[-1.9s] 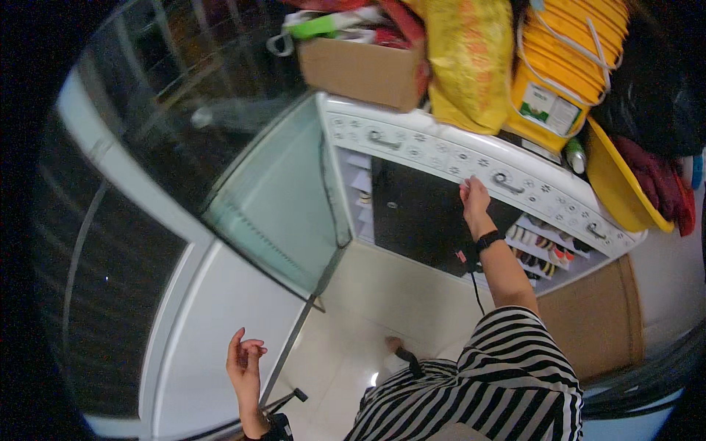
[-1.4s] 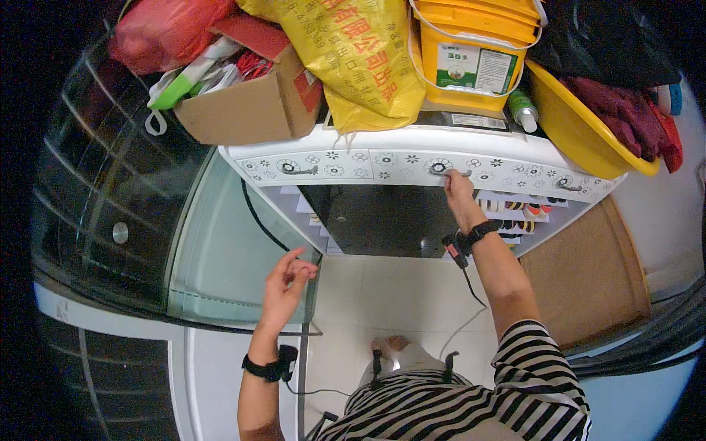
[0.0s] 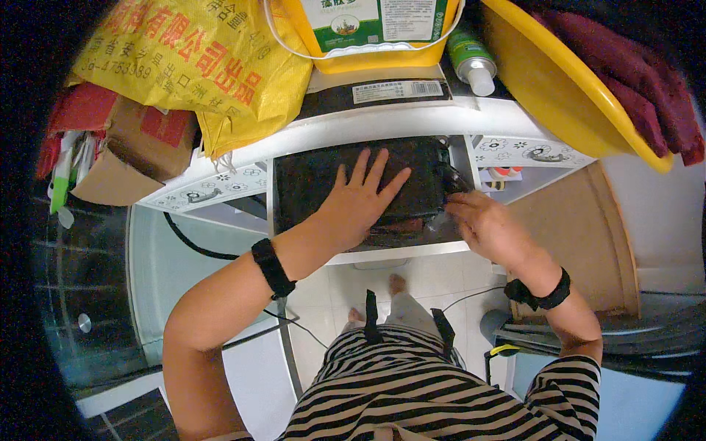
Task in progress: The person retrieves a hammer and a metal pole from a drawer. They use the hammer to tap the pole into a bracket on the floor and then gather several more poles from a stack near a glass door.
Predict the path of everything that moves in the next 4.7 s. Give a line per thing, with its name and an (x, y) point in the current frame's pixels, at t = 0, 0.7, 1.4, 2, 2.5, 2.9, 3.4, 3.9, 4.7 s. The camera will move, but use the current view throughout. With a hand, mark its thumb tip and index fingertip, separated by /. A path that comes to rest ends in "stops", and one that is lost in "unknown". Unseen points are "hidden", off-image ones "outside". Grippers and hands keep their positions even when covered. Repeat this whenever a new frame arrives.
stack of black plastic bags: (370, 182) (395, 172) (396, 171) (394, 169) (403, 163) (398, 168) (405, 155) (402, 159) (380, 182)
wooden-handled claw hammer: hidden hidden hidden hidden hidden hidden hidden (386, 189) (367, 205)
left hand: (362, 222)/(405, 169) (350, 179)/(375, 142) (367, 168)/(386, 144) (361, 169)/(365, 154) (367, 164)/(374, 149) (367, 182)/(380, 149) (371, 170)/(382, 139) (370, 170)/(383, 141) (319, 181)/(336, 157)
right hand: (466, 218)/(454, 207) (438, 219)/(437, 213) (402, 225)/(404, 199) (430, 187)/(409, 155) (406, 184)/(410, 175) (396, 194)/(399, 179) (413, 192)/(404, 168) (387, 205)/(396, 191) (384, 225)/(373, 194)

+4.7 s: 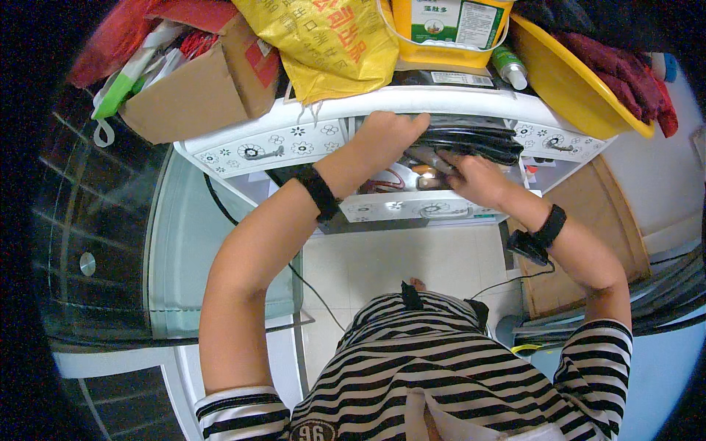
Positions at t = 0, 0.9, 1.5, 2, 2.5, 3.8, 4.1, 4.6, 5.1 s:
white floral drawer: (428, 206) (428, 206) (428, 206) (443, 201) (448, 192) (549, 207) (576, 263) stops
stack of black plastic bags: (458, 138) (448, 138) (435, 142) (435, 143) (435, 143) hidden hidden hidden hidden
wooden-handled claw hammer: (439, 163) (510, 199) (550, 202) (587, 305) (550, 390) (530, 405) outside outside outside
left hand: (405, 136)/(424, 117) (396, 135)/(415, 118) (427, 179)/(429, 143) (444, 210)/(457, 171) (436, 184)/(448, 151) (496, 164)/(499, 136) (562, 298)/(556, 294) (580, 419)/(570, 416) outside
right hand: (453, 179)/(443, 156) (565, 242)/(553, 209) (569, 260)/(568, 226) (553, 327)/(555, 325) (520, 404)/(521, 405) (509, 410)/(505, 411) outside outside outside

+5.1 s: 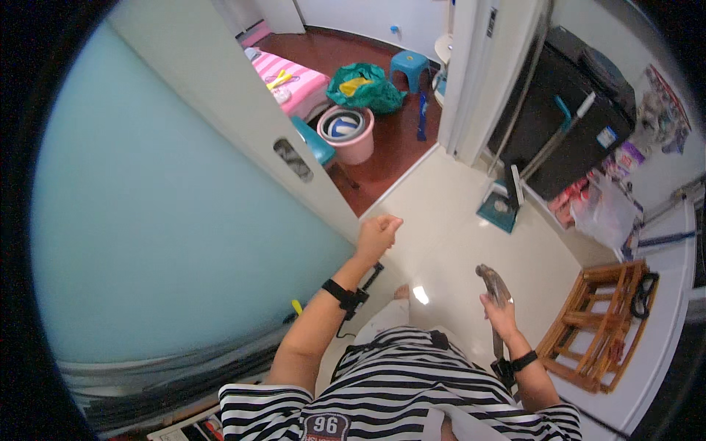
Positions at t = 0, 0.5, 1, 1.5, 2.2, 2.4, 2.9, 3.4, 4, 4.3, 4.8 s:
wooden-handled claw hammer: (496, 303) (499, 185) (433, 103) (383, 96) (358, 99) (357, 94) (361, 97) (356, 149) (373, 208) (396, 221) (430, 248)
plain yellow bag: (353, 86) (353, 86) (353, 86) (353, 86) (357, 93) (348, 73) (335, 31) (343, 104) (327, 225) (338, 283) (388, 318)
left hand: (399, 222)/(400, 226) (403, 138)/(400, 128) (414, 100)/(407, 81) (357, 96)/(355, 101) (339, 107)/(339, 110) (339, 104)/(338, 106) (343, 111)/(341, 115) (356, 173)/(355, 177) (394, 216)/(397, 220) (423, 220)/(426, 222) (464, 242)/(464, 242)
right hand: (482, 298)/(485, 298) (485, 184)/(488, 186) (415, 113)/(416, 114) (375, 98)/(372, 105) (366, 87)/(369, 86) (358, 50)/(358, 53) (341, 6)/(339, 9) (312, 95)/(313, 100) (299, 213)/(303, 214) (320, 269)/(320, 270) (381, 288)/(384, 296)

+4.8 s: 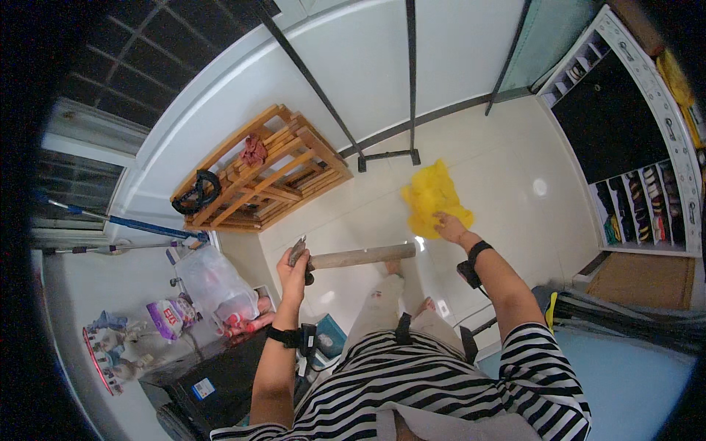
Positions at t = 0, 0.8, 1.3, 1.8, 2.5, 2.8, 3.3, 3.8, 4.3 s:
wooden-handled claw hammer: (351, 258) (406, 208) (470, 193) (469, 221) (487, 253) (520, 274) (533, 256) (620, 116) hidden
black two-pole metal rack frame: (311, 83) (311, 83) (294, 43) (301, 41) (303, 34) (331, 55) (350, 99) (351, 81) (344, 45)
left hand: (306, 253)/(306, 253) (391, 199)/(390, 190) (300, 48)/(279, 44) (303, 20)/(299, 36) outside outside/(322, 5) (356, 59)/(357, 83) (359, 69)/(356, 85) (336, 20)/(334, 52)
right hand: (432, 228)/(431, 219) (427, 228)/(433, 218) (475, 220)/(480, 213) (451, 247)/(458, 249) (472, 276)/(478, 278) (503, 295)/(507, 296) (519, 289)/(523, 289) (601, 193)/(602, 175) unknown

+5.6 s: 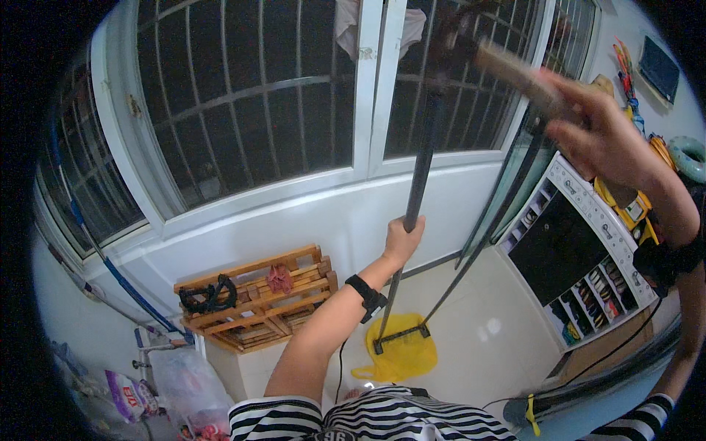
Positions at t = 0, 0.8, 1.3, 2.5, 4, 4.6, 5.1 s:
wooden-handled claw hammer: (524, 79) (527, 83) (561, 62) hidden (618, 132) (614, 128) (613, 121)
black two-pole metal rack frame: (409, 226) (402, 229) (404, 226) (419, 260) (408, 255) (405, 246) (401, 241)
left hand: (421, 217)/(413, 235) (415, 221)/(407, 238) (417, 220)/(410, 237) (426, 65)/(431, 70) (544, 153)/(525, 149) (533, 154)/(522, 157) (531, 153)/(520, 152)
right hand: (554, 118)/(539, 68) (553, 120)/(536, 69) (573, 104)/(560, 57) unknown

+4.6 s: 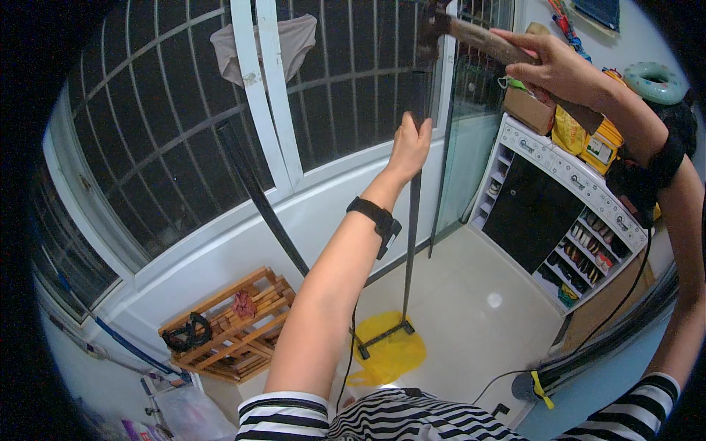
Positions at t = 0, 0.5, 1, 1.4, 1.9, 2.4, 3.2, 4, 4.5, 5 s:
wooden-handled claw hammer: (499, 49) (491, 40) (572, 158) (525, 243) (469, 246) (427, 213) (528, 139) (513, 131) (500, 123) (498, 121)
black two-pole metal rack frame: (292, 256) (288, 252) (280, 256) (320, 275) (304, 281) (314, 281) (441, 183) (455, 171) (454, 167) (455, 164)
left hand: (428, 119)/(419, 127) (424, 119)/(416, 122) (427, 152)/(403, 128) (388, 229)/(383, 222) (325, 278)/(307, 265) (328, 273)/(329, 291) (451, 165)/(450, 184) (457, 163)/(458, 173) (455, 161)/(455, 170) (457, 157)/(456, 166)
right hand: (509, 71)/(493, 38) (501, 60)/(485, 24) (553, 134)/(554, 135) (519, 262)/(520, 261) (465, 260)/(467, 238) (410, 225)/(415, 225) (519, 141)/(519, 140) (509, 137)/(509, 135) (498, 129)/(497, 127) (497, 129)/(495, 128)

